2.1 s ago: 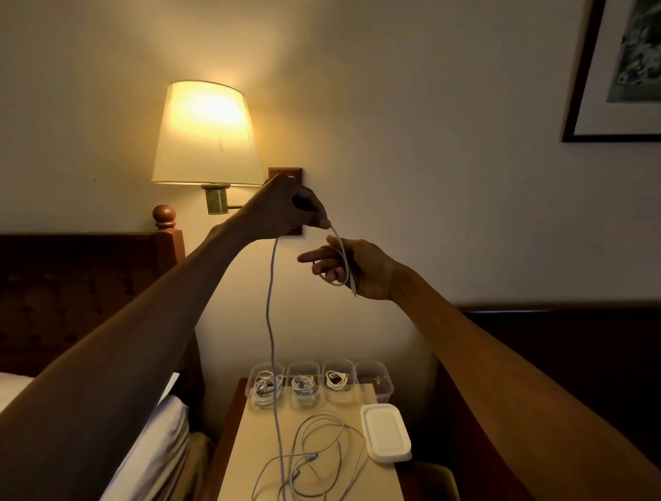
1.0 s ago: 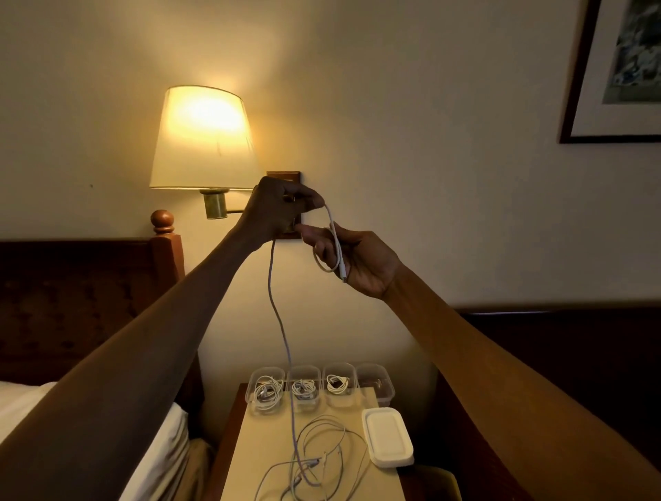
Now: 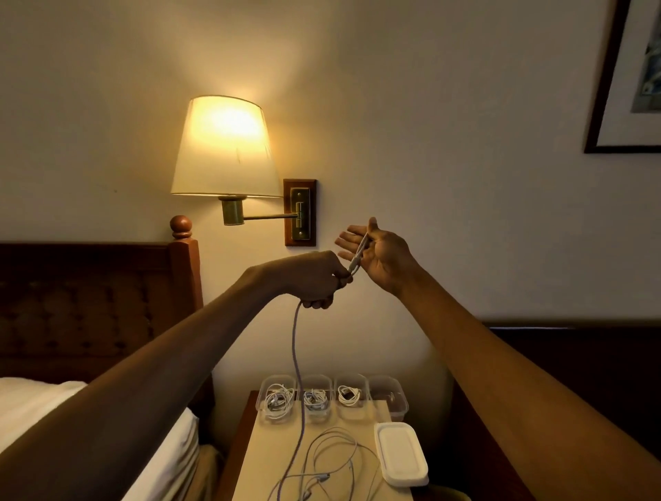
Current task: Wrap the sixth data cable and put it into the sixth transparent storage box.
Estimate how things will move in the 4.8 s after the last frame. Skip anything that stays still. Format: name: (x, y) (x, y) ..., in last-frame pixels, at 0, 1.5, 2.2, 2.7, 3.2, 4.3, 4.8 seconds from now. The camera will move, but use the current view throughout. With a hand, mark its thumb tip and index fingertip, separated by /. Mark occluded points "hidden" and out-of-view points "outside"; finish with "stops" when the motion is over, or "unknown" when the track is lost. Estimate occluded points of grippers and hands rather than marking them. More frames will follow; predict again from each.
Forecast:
white data cable: (356, 258) (369, 261) (343, 275) (349, 262) (347, 295) (366, 297) (361, 298)
left hand: (339, 283)/(348, 284) (352, 274)/(358, 289) (309, 240)/(307, 239) (328, 296)/(341, 291) (325, 278)/(334, 282) (339, 283)/(347, 282) (364, 283)/(356, 276)
right hand: (367, 222)/(348, 231) (364, 227)/(356, 233) (340, 247)/(307, 265) (350, 228)/(331, 240) (335, 271)/(324, 293) (365, 265)/(374, 286) (367, 265)/(366, 283)

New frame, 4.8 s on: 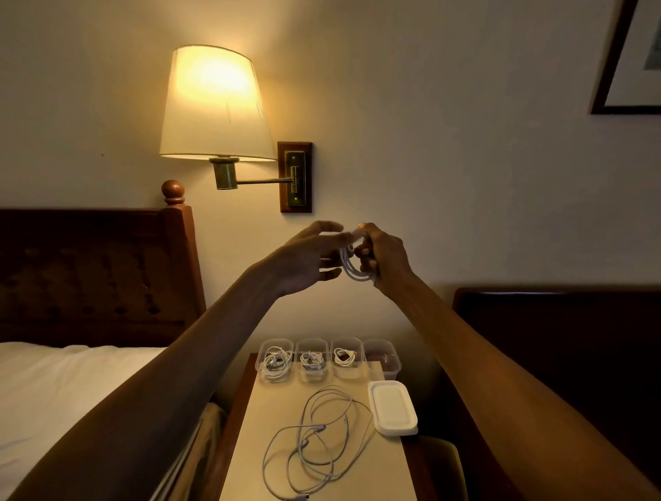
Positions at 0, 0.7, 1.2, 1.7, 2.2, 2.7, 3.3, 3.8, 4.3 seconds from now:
white data cable: (355, 259) (349, 252) (334, 248) (337, 251) (335, 243) (336, 244) (325, 277) (334, 302) (346, 331)
left hand: (358, 243)/(351, 237) (351, 218)/(354, 215) (325, 207)/(331, 209) (300, 221)/(301, 215) (314, 245)/(322, 241) (338, 240)/(335, 242) (308, 286)/(318, 274) (320, 300)/(322, 294) (336, 326)/(336, 324)
right hand: (362, 226)/(360, 244) (355, 215)/(353, 239) (345, 211)/(334, 236) (345, 223)/(334, 242) (346, 214)/(336, 229) (346, 217)/(333, 228) (335, 258)/(329, 268) (347, 299)/(342, 301) (354, 332)/(355, 331)

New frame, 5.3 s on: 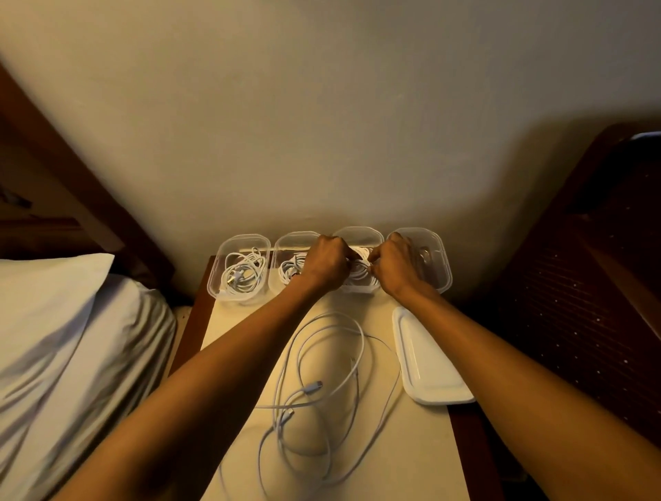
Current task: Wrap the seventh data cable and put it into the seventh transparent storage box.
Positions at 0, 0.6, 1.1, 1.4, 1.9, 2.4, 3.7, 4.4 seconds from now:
white data cable: (299, 398) (299, 398) (314, 343) (237, 207) hidden hidden hidden hidden
left hand: (349, 258)/(357, 255) (339, 264)/(340, 258) (298, 377)/(294, 377) (181, 225)/(190, 238) unknown
right hand: (375, 261)/(375, 254) (361, 266)/(363, 266) (330, 342)/(331, 334) (268, 230)/(287, 233) outside/(115, 55) unknown

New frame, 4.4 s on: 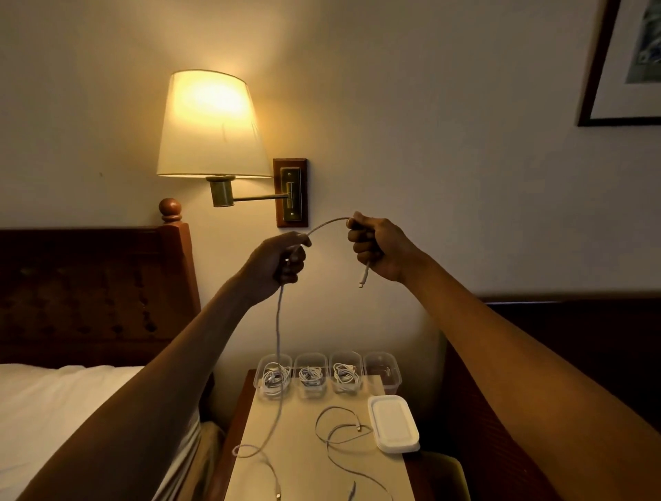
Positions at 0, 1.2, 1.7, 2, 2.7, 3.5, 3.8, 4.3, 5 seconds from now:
white data cable: (309, 234) (296, 262) (324, 255) (324, 257) (340, 255) (333, 271) (331, 271) (323, 269) (347, 262)
left hand: (304, 240)/(310, 249) (332, 240)/(335, 238) (320, 219)/(318, 214) (303, 239)/(308, 239) (329, 280)/(336, 287) (321, 258)/(324, 264) (317, 236)/(312, 233) (295, 252)/(299, 258) (321, 264)/(325, 272)
right hand: (357, 216)/(352, 230) (335, 260)/(323, 262) (332, 233)/(305, 261) (332, 233)/(311, 241) (342, 226)/(336, 228) (328, 253)/(315, 255) (321, 253)/(296, 264) (322, 246)/(296, 254) (340, 244)/(334, 245)

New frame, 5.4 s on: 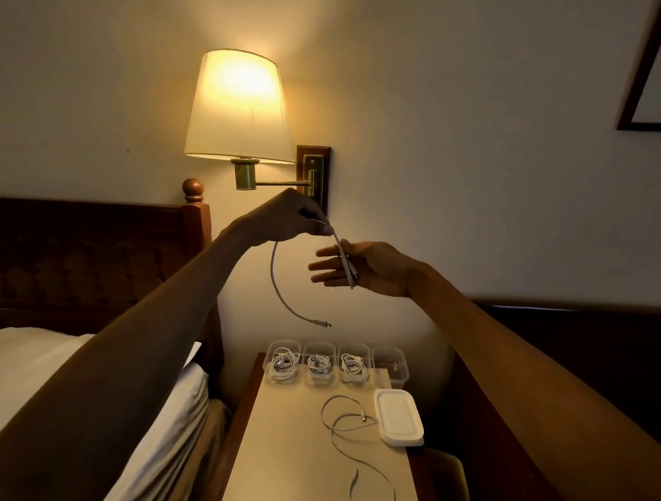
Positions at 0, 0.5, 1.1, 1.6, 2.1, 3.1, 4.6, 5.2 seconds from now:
white data cable: (347, 267) (354, 244) (370, 240) (354, 276) (352, 253) (364, 249) (348, 240) (350, 239)
left hand: (330, 229)/(329, 227) (321, 243)/(326, 248) (342, 275)/(355, 280) (334, 227)/(338, 227) (328, 228)/(336, 227) (366, 254)/(359, 238) (324, 238)/(331, 236) (330, 243)/(336, 235)
right hand: (341, 243)/(317, 257) (355, 216)/(320, 227) (367, 216)/(357, 219) (345, 257)/(323, 277) (355, 233)/(370, 244) (368, 222)/(371, 240) (362, 215)/(351, 228) (366, 207)/(353, 221)

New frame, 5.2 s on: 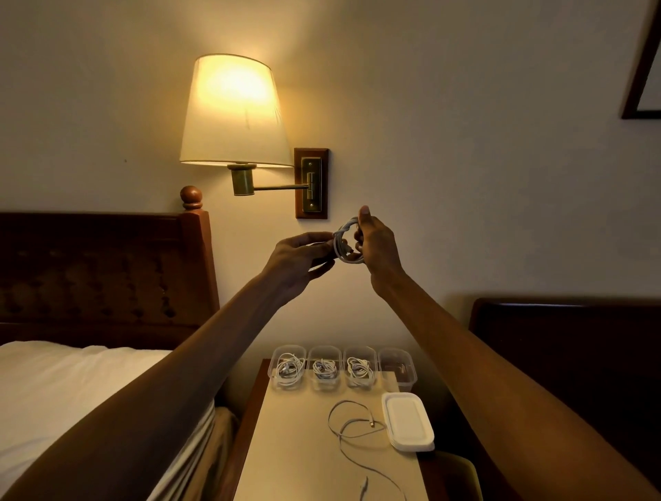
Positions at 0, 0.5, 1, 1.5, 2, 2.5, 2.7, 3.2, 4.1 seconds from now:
white data cable: (350, 242) (357, 246) (340, 256) (329, 278) (345, 301) (387, 339) (396, 350) (400, 367) (399, 369)
left hand: (330, 247)/(335, 238) (348, 246)/(350, 242) (339, 251)/(334, 253) (317, 286)/(324, 282) (331, 299)/(334, 295) (379, 334)/(377, 331) (388, 344)/(387, 342) (392, 355)/(392, 355) (398, 367)/(396, 363)
right hand: (365, 209)/(352, 223) (371, 216)/(357, 230) (346, 226)/(337, 245) (334, 255)/(334, 270) (358, 293)/(352, 296) (394, 336)/(394, 340) (401, 345)/(405, 354) (404, 362)/(410, 361) (409, 361)/(411, 362)

